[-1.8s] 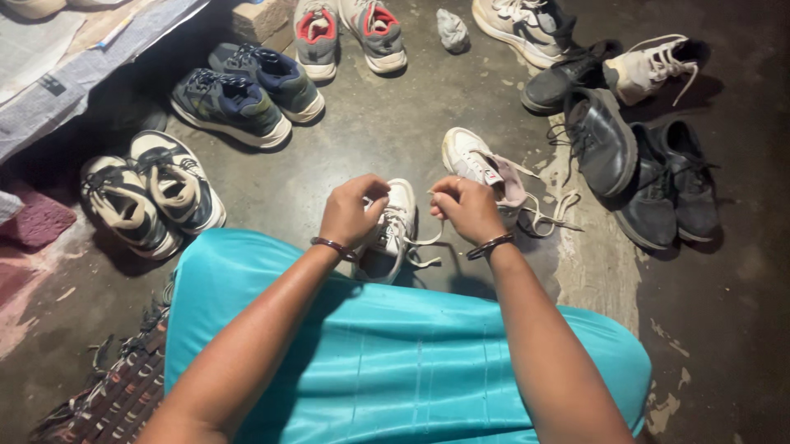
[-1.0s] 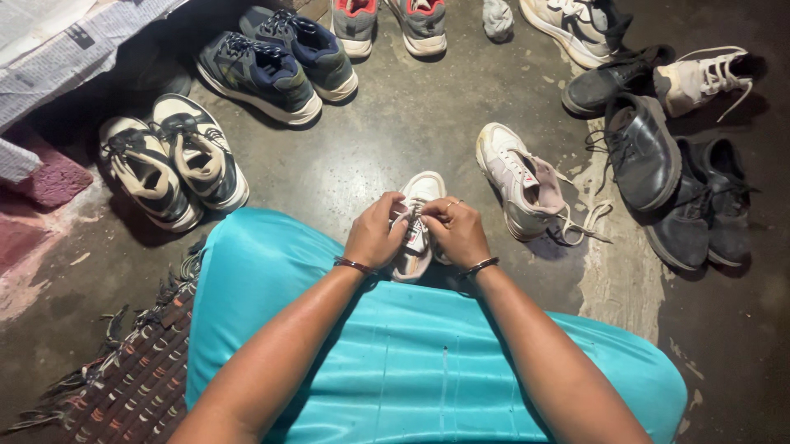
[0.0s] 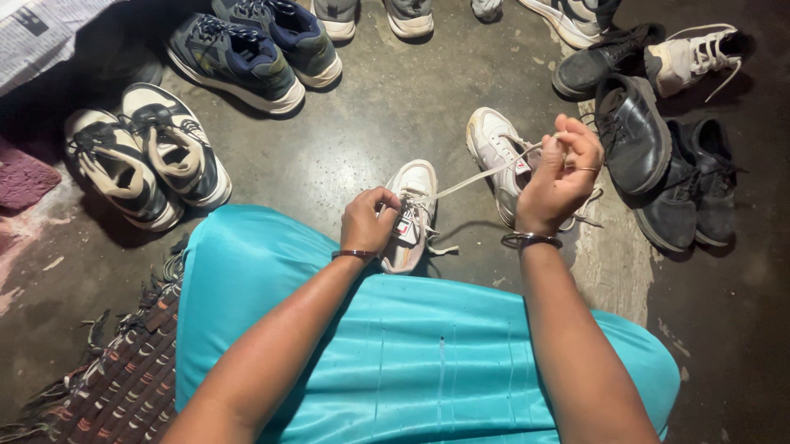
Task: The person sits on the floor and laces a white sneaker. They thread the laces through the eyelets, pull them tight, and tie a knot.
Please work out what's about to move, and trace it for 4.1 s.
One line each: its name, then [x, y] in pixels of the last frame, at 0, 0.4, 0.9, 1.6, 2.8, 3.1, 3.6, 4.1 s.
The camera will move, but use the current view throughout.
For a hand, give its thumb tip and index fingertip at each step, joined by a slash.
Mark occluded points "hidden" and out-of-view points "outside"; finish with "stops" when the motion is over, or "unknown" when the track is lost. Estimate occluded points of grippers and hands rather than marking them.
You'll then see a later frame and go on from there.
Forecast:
white shoelace: [439, 197] [414, 205] [413, 211] [412, 208] [408, 212] [407, 211] [413, 205] [428, 204]
left hand: [393, 208]/[394, 203] [400, 207]/[395, 201] [401, 206]/[397, 202] [401, 207]/[402, 204] [409, 216]/[401, 196] stops
right hand: [551, 140]/[558, 136] [425, 194]/[426, 185] [417, 209]/[413, 201] [418, 209]/[419, 203] [414, 209]/[416, 203] [414, 208]/[416, 203] [420, 187]/[422, 186] [462, 152]/[457, 153]

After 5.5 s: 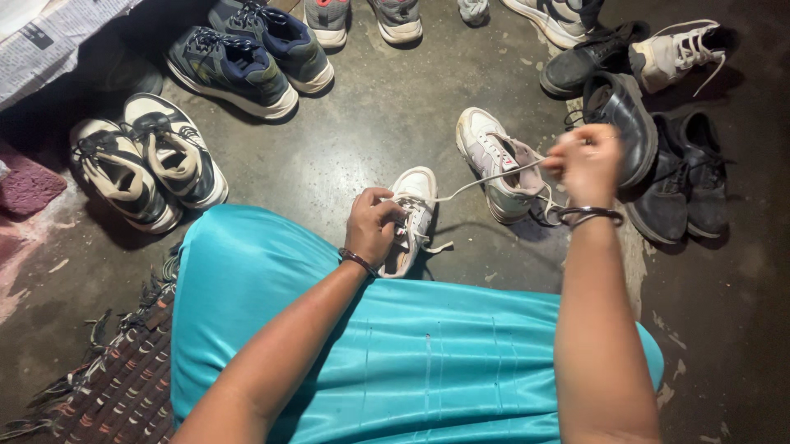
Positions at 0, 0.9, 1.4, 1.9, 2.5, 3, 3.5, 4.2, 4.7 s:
white shoelace: [438, 201] [412, 218] [410, 216] [408, 220] [405, 212] [404, 213] [407, 200] [412, 209] [422, 204]
left hand: [388, 222]/[400, 215] [405, 228]/[405, 220] [407, 228]/[408, 219] [403, 219]/[402, 212] [403, 211]/[400, 203] [405, 222]/[398, 201] [399, 222]/[398, 201] [416, 223]/[400, 204] [410, 222]/[403, 205]
right hand: [566, 138]/[574, 133] [424, 221]/[422, 212] [416, 215]/[417, 208] [415, 213]/[411, 204] [406, 215]/[408, 207] [410, 215]/[412, 205] [394, 221]/[388, 210] [360, 248]/[356, 241] [489, 149]/[481, 155]

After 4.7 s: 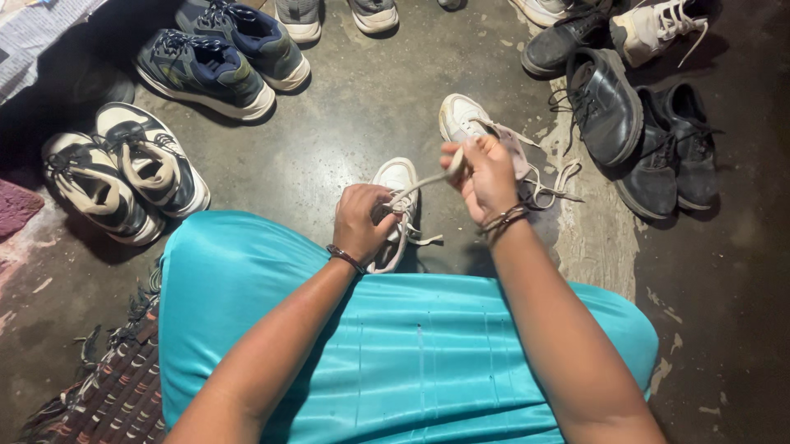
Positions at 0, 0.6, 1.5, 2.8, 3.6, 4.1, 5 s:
white shoelace: [407, 197] [402, 208] [419, 204] [380, 214] [377, 214] [372, 220] [377, 214]
left hand: [397, 216]/[388, 200] [405, 222]/[390, 190] [404, 222]/[389, 208] [366, 216]/[363, 199] [376, 219]/[374, 210] stops
right hand: [472, 136]/[464, 143] [455, 120]/[449, 131] [579, 89]/[568, 101] [385, 210]/[387, 207] [380, 215]/[385, 211] [383, 211]/[384, 207] [383, 212]/[386, 201]

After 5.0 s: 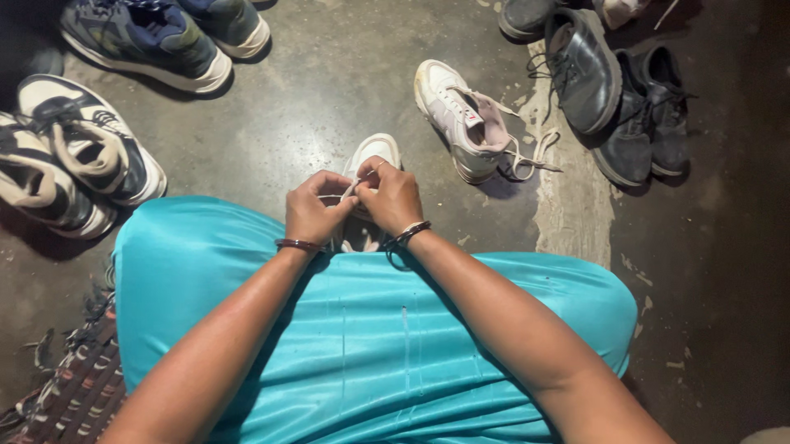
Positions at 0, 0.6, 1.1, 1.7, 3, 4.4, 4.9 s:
white shoelace: [353, 189] [349, 194] [345, 198] [349, 199] [357, 181] [375, 166] [379, 167]
right hand: [359, 186]/[362, 175] [361, 185]/[359, 175] [355, 187]/[356, 183] [355, 182]/[358, 181] [360, 153]/[360, 151] [474, 65]/[473, 67] [490, 55]/[491, 63]

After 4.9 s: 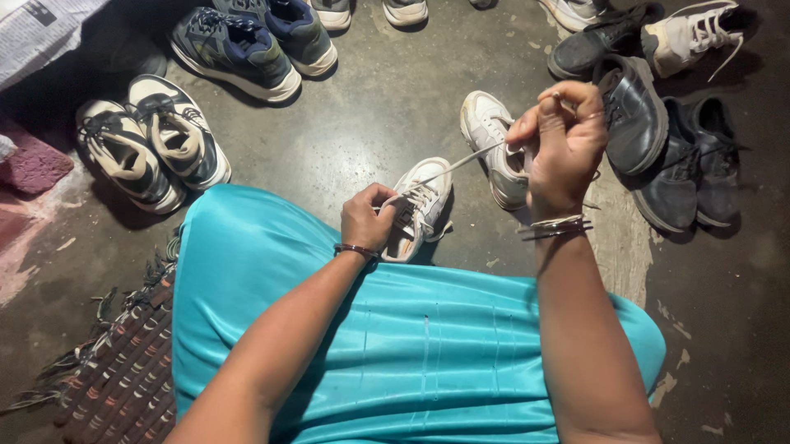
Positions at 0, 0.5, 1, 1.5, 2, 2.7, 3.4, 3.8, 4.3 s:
white sneaker: [416, 211] [415, 209] [406, 203] [406, 200] [410, 193] stops
white shoelace: [431, 183] [431, 180] [412, 182] [412, 182] [412, 189] [401, 175] [444, 180] stops
left hand: [397, 200]/[393, 198] [398, 200]/[393, 197] [389, 195]/[382, 195] [391, 206]/[384, 177] [352, 128]/[351, 121] [330, 71]/[315, 49] [514, 108]/[521, 93] [529, 104]/[531, 93] [528, 102]/[532, 90]
right hand: [545, 94]/[545, 101] [569, 94]/[572, 94] [412, 211]/[435, 191] [432, 218]/[440, 212] [499, 150]/[494, 164] [434, 180]/[431, 168] [504, 128]/[506, 113] [505, 130]/[506, 118] [511, 126]/[509, 114]

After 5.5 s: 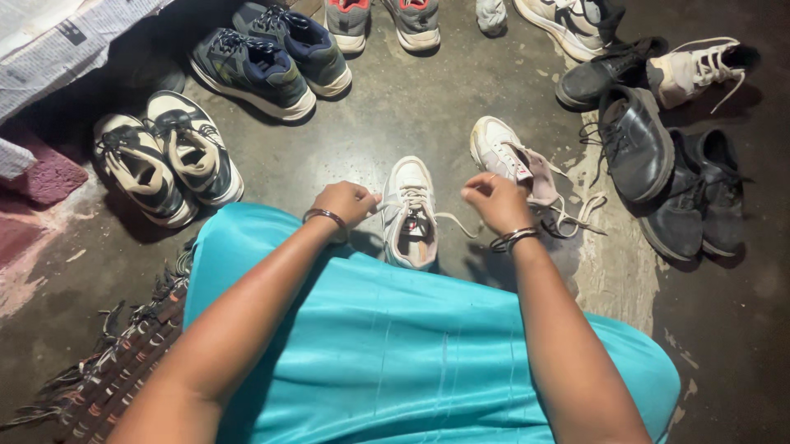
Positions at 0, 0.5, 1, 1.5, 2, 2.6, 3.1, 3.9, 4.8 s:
left hand: [378, 199]/[371, 204] [400, 190]/[399, 187] [399, 190]/[396, 187] [392, 186]/[392, 179] [398, 201]/[399, 193] [401, 199]/[399, 195] [396, 189]/[394, 186] [391, 204]/[383, 187] [392, 198]/[390, 197]
right hand: [465, 193]/[469, 187] [426, 240]/[439, 219] [425, 242]/[440, 224] [426, 242]/[441, 232] [425, 243]/[442, 234] [425, 244]/[441, 234] [420, 241]/[435, 232] [418, 234]/[430, 232] [420, 232]/[435, 227]

